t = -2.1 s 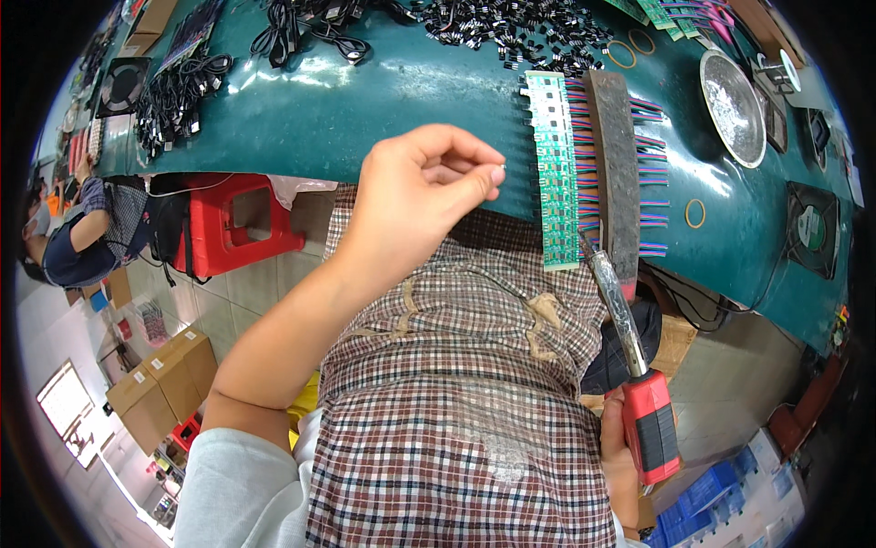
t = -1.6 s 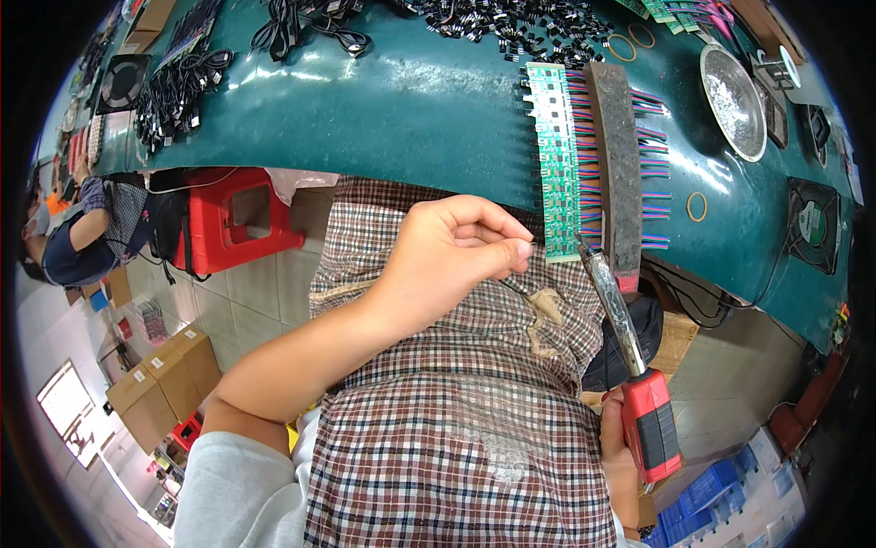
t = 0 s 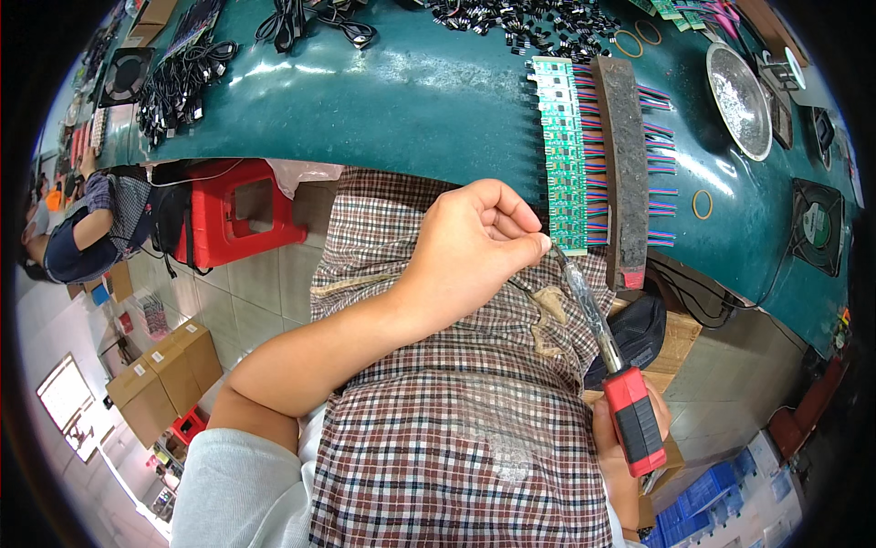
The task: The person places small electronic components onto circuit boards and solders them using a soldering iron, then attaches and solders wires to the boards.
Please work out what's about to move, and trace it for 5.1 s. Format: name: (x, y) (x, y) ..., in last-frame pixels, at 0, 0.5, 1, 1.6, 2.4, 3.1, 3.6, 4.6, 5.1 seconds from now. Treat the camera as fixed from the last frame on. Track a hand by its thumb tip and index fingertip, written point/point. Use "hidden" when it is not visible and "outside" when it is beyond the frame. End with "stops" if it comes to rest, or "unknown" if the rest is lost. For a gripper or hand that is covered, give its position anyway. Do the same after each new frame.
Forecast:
red soldering gun: (628, 395) (631, 396) (629, 396) (653, 396) (801, 350) (799, 287) (817, 306) (747, 175) (751, 227)
coiled black USB cable: (350, 29) (350, 29) (350, 29) (350, 29) (349, 61) (366, 56) (366, 67) (554, 187) (377, 118)
right hand: (599, 398)/(615, 393) (600, 395)/(617, 386) (601, 394)/(614, 391) (610, 392)/(628, 391) (766, 335)/(765, 330) (772, 289)/(770, 291) (786, 306)/(788, 305) (628, 231)/(681, 168) (669, 260)/(697, 218)

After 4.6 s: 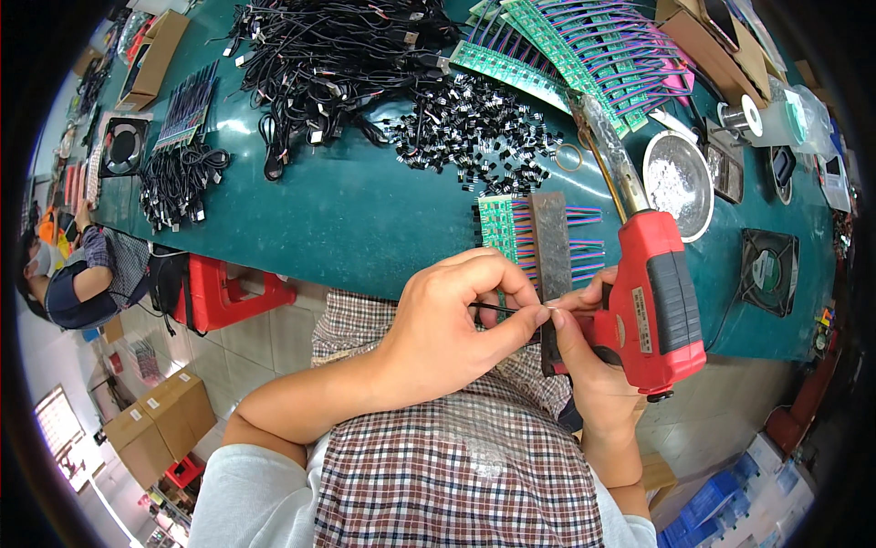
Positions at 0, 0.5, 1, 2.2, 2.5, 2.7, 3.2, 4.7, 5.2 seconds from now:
red soldering gun: (653, 267) (660, 300) (624, 331) (616, 339) (625, 344) (627, 346) (619, 357) (633, 350) (662, 312)
coiled black USB cable: (490, 310) (366, 253) (367, 258) (369, 265) (368, 266) (368, 265) (369, 269) (378, 264) (411, 253)
left hand: (533, 313)/(522, 310) (491, 224)/(473, 227) (487, 211)/(471, 213) (483, 219)/(470, 221) (486, 221)/(471, 222) (487, 220)/(471, 220) (489, 228)/(474, 228) (498, 225)/(480, 222) (513, 224)/(501, 225)
right hand: (551, 319)/(592, 272) (587, 332)/(613, 297) (580, 361)/(593, 342) (570, 367)/(583, 357) (575, 372)/(588, 358) (574, 374)/(590, 355) (568, 381)/(583, 368) (587, 369)/(599, 354) (634, 335)/(633, 325)

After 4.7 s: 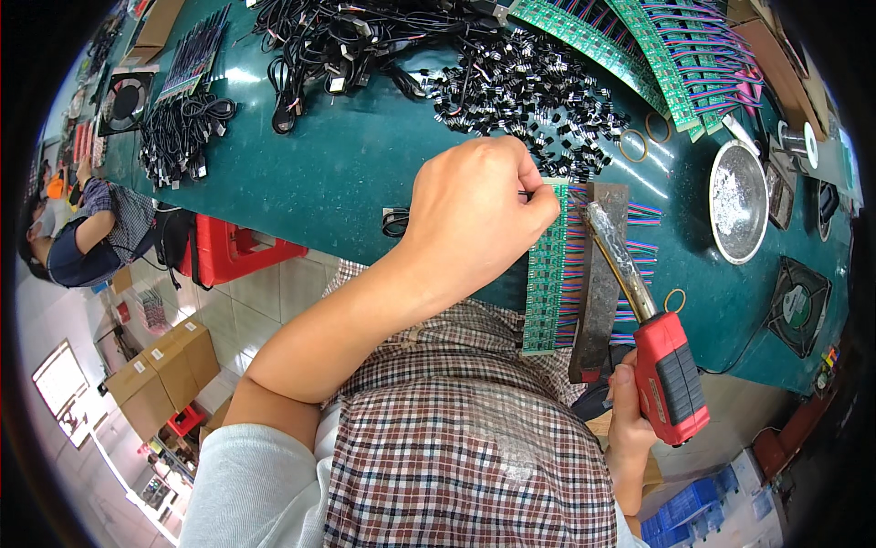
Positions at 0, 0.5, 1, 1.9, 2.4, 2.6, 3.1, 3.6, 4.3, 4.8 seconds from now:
red soldering gun: (665, 352) (696, 315) hidden hidden hidden (730, 309) (731, 304) (730, 300) (728, 295) (735, 296)
coiled black USB cable: (397, 222) (431, 214) (449, 193) (432, 216) stops
left hand: (540, 192)/(520, 186) (553, 194)/(539, 193) (554, 165)/(543, 157) (434, 94)/(415, 71) (407, 94)/(384, 63) (391, 90)/(369, 55) (332, 77)/(305, 54) outside outside outside
right hand: (615, 366)/(630, 351) (666, 334)/(664, 323) (706, 282)/(722, 256) (714, 304)/(703, 301) (714, 309)/(701, 305) (717, 309)/(704, 311) (719, 308)/(703, 311) (717, 307)/(702, 308) (715, 300)/(700, 304) (719, 312)/(707, 307)

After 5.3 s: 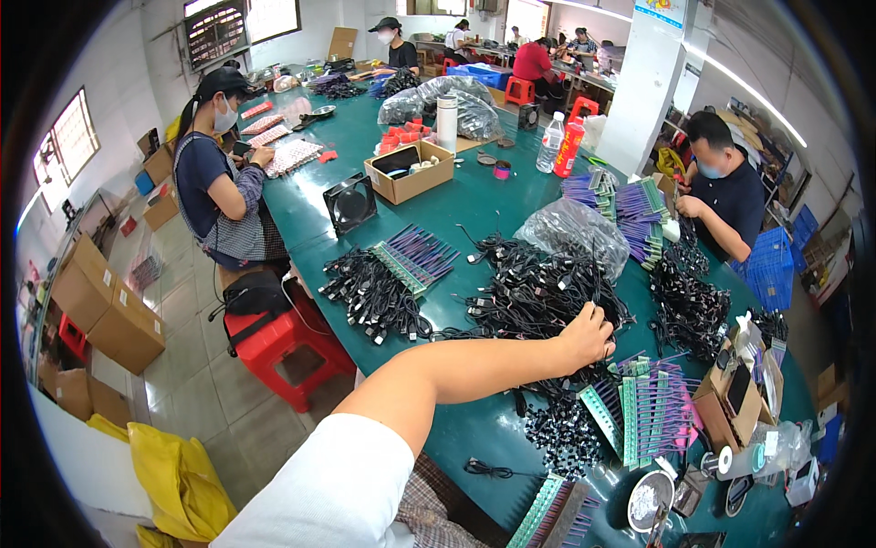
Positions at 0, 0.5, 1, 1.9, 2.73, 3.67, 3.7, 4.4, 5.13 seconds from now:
red soldering gun: (657, 527) hidden hidden outside outside outside outside outside (663, 525)
bunch of black USB cables: hidden hidden hidden (597, 265) (491, 396) (488, 401) (487, 401) (480, 410) (480, 410)
coiled black USB cable: hidden hidden hidden hidden hidden hidden hidden (461, 326) (491, 281)
left hand: (588, 353)/(601, 344) (600, 354)/(607, 346) (595, 359)/(611, 351) (587, 199)/(573, 185) (469, 358)/(439, 335) (455, 412)/(475, 377) (461, 409)/(482, 374) (468, 329)/(464, 314) (514, 277)/(511, 277)

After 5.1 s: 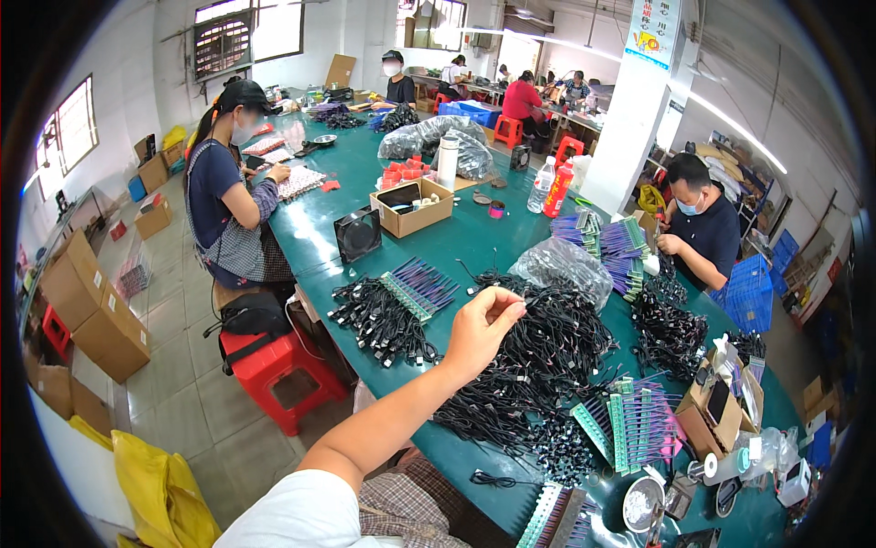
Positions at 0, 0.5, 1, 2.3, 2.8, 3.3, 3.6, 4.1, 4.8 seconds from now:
red soldering gun: (657, 527) (656, 526) hidden hidden hidden hidden hidden hidden (646, 546)
coiled black USB cable: (498, 310) (521, 304) hidden hidden hidden hidden hidden hidden (454, 427)
left hand: (519, 306)/(515, 307) (549, 301)/(546, 299) (544, 353)/(541, 354) (467, 467)/(462, 466) (454, 460)/(449, 455) (450, 463)/(444, 459) (456, 463)/(451, 455) (468, 448)/(466, 450) (478, 426)/(477, 432)

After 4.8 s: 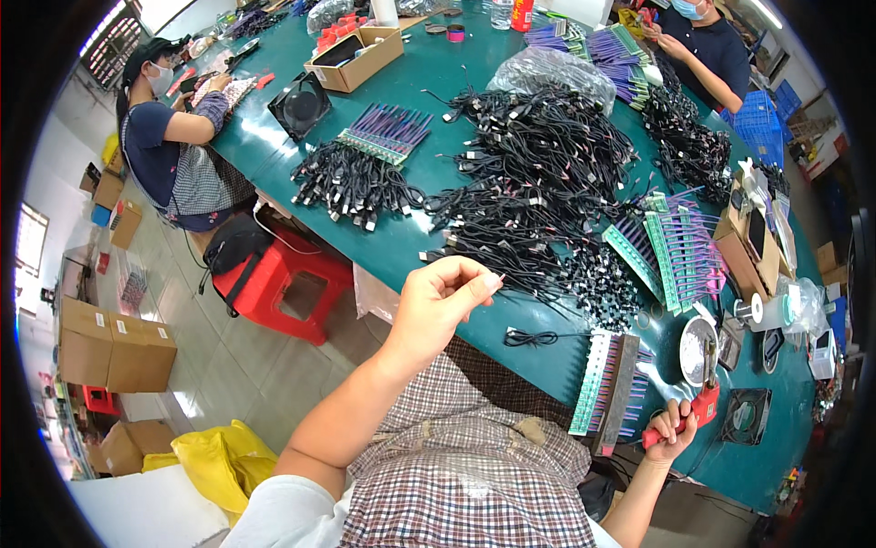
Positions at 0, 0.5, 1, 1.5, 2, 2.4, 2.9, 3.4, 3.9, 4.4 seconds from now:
red soldering gun: (704, 404) (699, 414) (699, 430) (662, 454) (656, 452) (654, 446) (678, 444) (649, 446) (645, 440) (652, 449)
coiled black USB cable: (463, 285) (545, 337) (603, 404) (570, 440) (564, 445) (562, 454) (579, 340) (584, 338) stops
left hand: (493, 276)/(495, 285) (579, 334)/(572, 333) (621, 409)/(618, 407) (587, 447)/(586, 443) (585, 454)/(580, 449) (583, 469)/(579, 464) (592, 345)/(584, 342) (594, 340)/(587, 333) stops
right hand: (694, 412)/(685, 414) (685, 425)/(677, 421) (627, 442)/(669, 414) (592, 458)/(636, 436) (593, 461)/(621, 439) (589, 477)/(618, 445) (641, 456)/(657, 441) (613, 456)/(626, 446) (614, 447)/(625, 440) (614, 458)/(625, 449)

